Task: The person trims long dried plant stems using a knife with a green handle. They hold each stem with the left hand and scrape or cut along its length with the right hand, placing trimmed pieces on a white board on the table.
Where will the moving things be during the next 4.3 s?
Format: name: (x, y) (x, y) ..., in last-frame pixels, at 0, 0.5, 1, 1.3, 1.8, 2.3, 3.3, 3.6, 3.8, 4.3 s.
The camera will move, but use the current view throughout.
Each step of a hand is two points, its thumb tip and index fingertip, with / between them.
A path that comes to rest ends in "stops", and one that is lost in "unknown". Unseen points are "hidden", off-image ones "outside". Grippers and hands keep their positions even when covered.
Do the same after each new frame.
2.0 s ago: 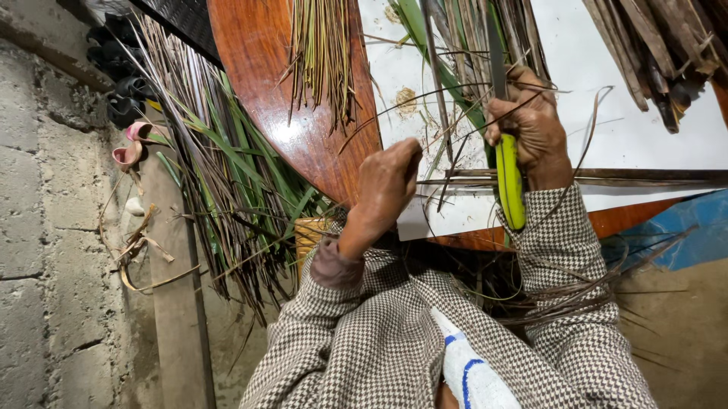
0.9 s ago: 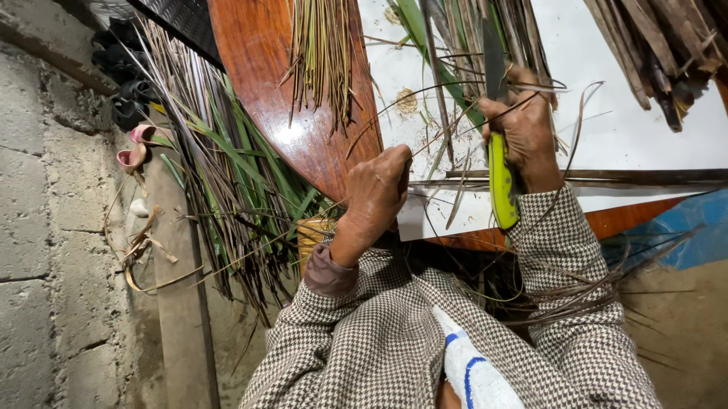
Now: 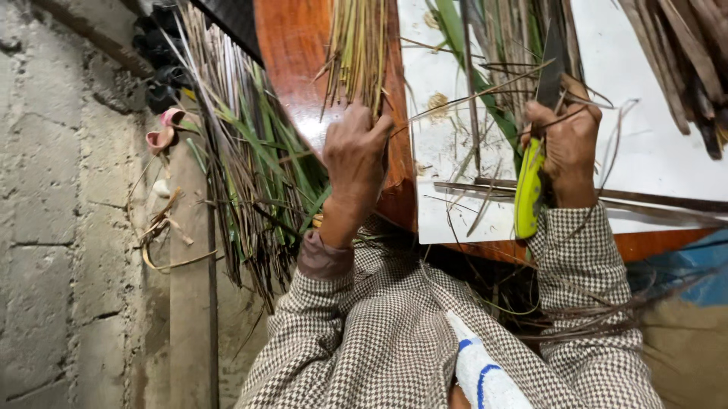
knife with green handle: (537, 139) (524, 141) (525, 141) (528, 139) (536, 134) (531, 133) (535, 139) (511, 151) (503, 164) (505, 166)
thin trimmed stem: (370, 139) (373, 48) hidden hidden hidden hidden hidden hidden hidden hidden
long dried brown palm leaf stem: hidden hidden hidden hidden hidden (481, 50) (563, 22) (555, 26) (558, 26) (561, 34)
left hand: (386, 123)/(382, 129) (387, 48)/(385, 58) (360, 1)/outside (378, 31)/(380, 13) (463, 58)/(475, 58) (492, 32)/(490, 35) (500, 52)/(497, 45) (465, 65)/(454, 62) (456, 68)/(452, 65) (456, 66)/(450, 71)
right hand: (527, 105)/(556, 72) (511, 108)/(536, 72) (508, 108)/(532, 74) (516, 106)/(546, 72) (529, 98)/(544, 82) (521, 100)/(533, 91) (538, 102)/(527, 77) (499, 120)/(502, 102) (487, 131)/(487, 111) (485, 133)/(486, 110)

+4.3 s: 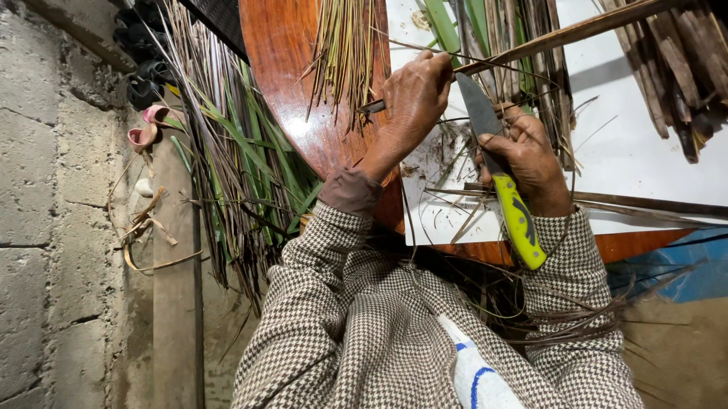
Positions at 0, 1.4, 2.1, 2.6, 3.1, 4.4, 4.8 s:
knife with green handle: (499, 170) (510, 167) (510, 167) (507, 164) (501, 166) (514, 162) (500, 167)
long dried brown palm leaf stem: (557, 39) (561, 57) (555, 61) (556, 85) (529, 98) (484, 113) (468, 119)
left hand: (451, 68)/(445, 73) (476, 123)/(479, 118) (426, 153)/(423, 158) (338, 153)/(332, 155) (463, 117)/(470, 116) (396, 160)/(393, 152) (457, 122)/(464, 123)
right hand: (480, 137)/(481, 113) (486, 130)/(499, 123) (490, 131)/(494, 118) (493, 125)/(498, 115) (491, 130)/(495, 124) (505, 119)/(509, 108) (489, 131)/(493, 117)

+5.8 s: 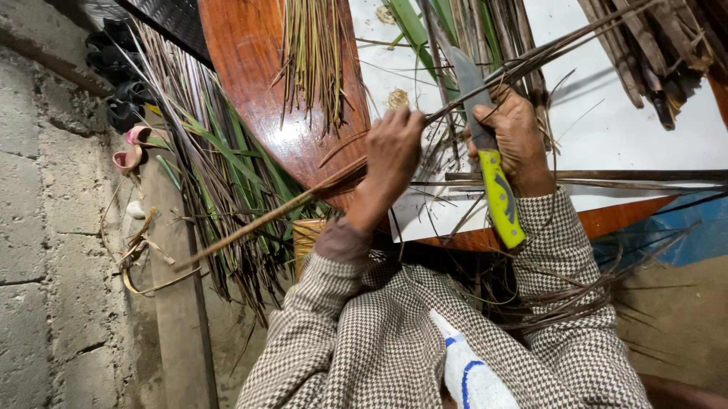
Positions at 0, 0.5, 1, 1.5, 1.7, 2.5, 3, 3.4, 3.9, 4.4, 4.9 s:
knife with green handle: (487, 148) (497, 146) (488, 148) (497, 148) (502, 144) (497, 146) (516, 137) (514, 145) (491, 157) (519, 143) (515, 141)
long dried brown palm leaf stem: (421, 123) (409, 139) (403, 142) (398, 158) (383, 166) (389, 177) (306, 175) (353, 127) (412, 140) (394, 135) (439, 117)
left hand: (416, 127)/(421, 127) (418, 134)/(415, 137) (429, 130)/(426, 133) (406, 153)/(402, 158) (384, 175)/(382, 169) (429, 152)/(428, 149) (314, 180)/(320, 178) (369, 127)/(373, 116) (456, 104)/(459, 107) (417, 138)/(421, 128) (436, 138)/(437, 119)
right hand: (474, 114)/(478, 103) (487, 106)/(490, 100) (475, 111)/(480, 105) (480, 107)/(484, 101) (491, 101)/(494, 95) (484, 105)/(489, 104) (517, 90)/(517, 94) (510, 92)/(493, 80) (475, 120)/(464, 104) (520, 90)/(509, 113) (511, 96)/(501, 116)

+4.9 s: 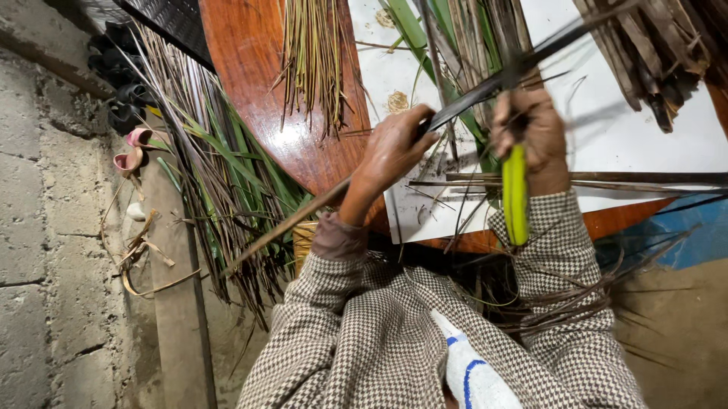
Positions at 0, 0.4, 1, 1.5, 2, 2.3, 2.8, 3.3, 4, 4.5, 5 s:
knife with green handle: (513, 143) (503, 153) (532, 136) (525, 138) (497, 156) (514, 148) (509, 152) (517, 137) (524, 131) (523, 131) (505, 154)
long dried brown palm leaf stem: (438, 119) (450, 106) (485, 94) (514, 77) (519, 69) (499, 52) (503, 49) (512, 60) (506, 64) (504, 65) (502, 71)
left hand: (436, 140)/(437, 121) (419, 135)/(422, 123) (412, 123)/(410, 130) (413, 122)/(410, 126) (405, 116)/(402, 119) (391, 110)/(387, 111) (396, 112)/(391, 115) (413, 122)/(417, 123) (425, 134)/(423, 139) (421, 147)/(411, 154) (429, 148)/(418, 156)
right hand: (510, 99)/(499, 118) (487, 105)/(481, 128) (476, 112)/(476, 119) (519, 86)/(507, 88) (485, 110)/(473, 104) (538, 91)/(507, 76) (484, 131)/(496, 82) (480, 116)/(510, 80) (483, 104)/(510, 89) (482, 106)/(499, 83) (463, 138)/(477, 117)

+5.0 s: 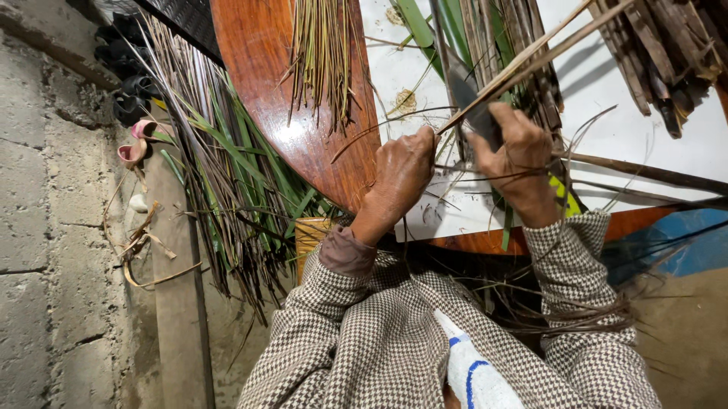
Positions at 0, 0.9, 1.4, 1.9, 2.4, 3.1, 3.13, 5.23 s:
knife with green handle: (512, 153) (515, 151) (505, 162) (517, 174) (528, 166) (542, 164) (540, 165) (526, 130)
long dried brown palm leaf stem: (512, 70) (507, 63) (505, 70) (529, 78) (526, 74) (529, 66) (531, 67) (449, 36)
left hand: (435, 146)/(424, 154) (495, 78)/(502, 88) (494, 79)/(494, 89) (494, 85)/(498, 95) (494, 92)/(498, 101) (504, 122)/(506, 119) (507, 122)/(509, 118) (410, 101)/(422, 111)
right hand: (470, 136)/(485, 116) (463, 130)/(482, 105) (438, 150)/(483, 137) (453, 154)/(476, 153) (467, 136)/(477, 128) (476, 137)/(495, 148) (474, 139)/(492, 149) (572, 77)/(547, 79)

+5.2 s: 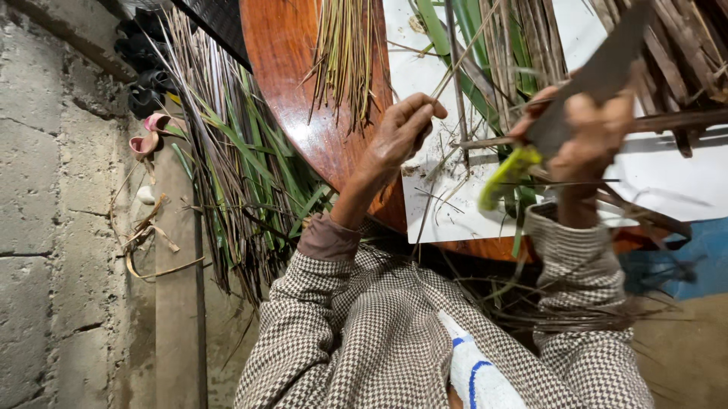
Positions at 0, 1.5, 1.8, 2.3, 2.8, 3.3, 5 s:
knife with green handle: (544, 139) (466, 148) (484, 145) (474, 157) (475, 165) (477, 165) (504, 170)
long dried brown palm leaf stem: (472, 45) (463, 36) (484, 36) (521, 52) (533, 61) (545, 66) (515, 61)
left hand: (429, 106)/(441, 116) (452, 89)/(460, 76) (450, 100)/(459, 99) (458, 111)/(460, 109) (447, 114)/(446, 120) (460, 125)/(462, 125) (472, 143)/(473, 135)
right hand: (592, 90)/(567, 91) (486, 117)/(475, 108) (485, 122)/(480, 108) (465, 134)/(461, 103) (464, 146)/(458, 112) (468, 147)/(466, 123) (501, 149)/(502, 141)

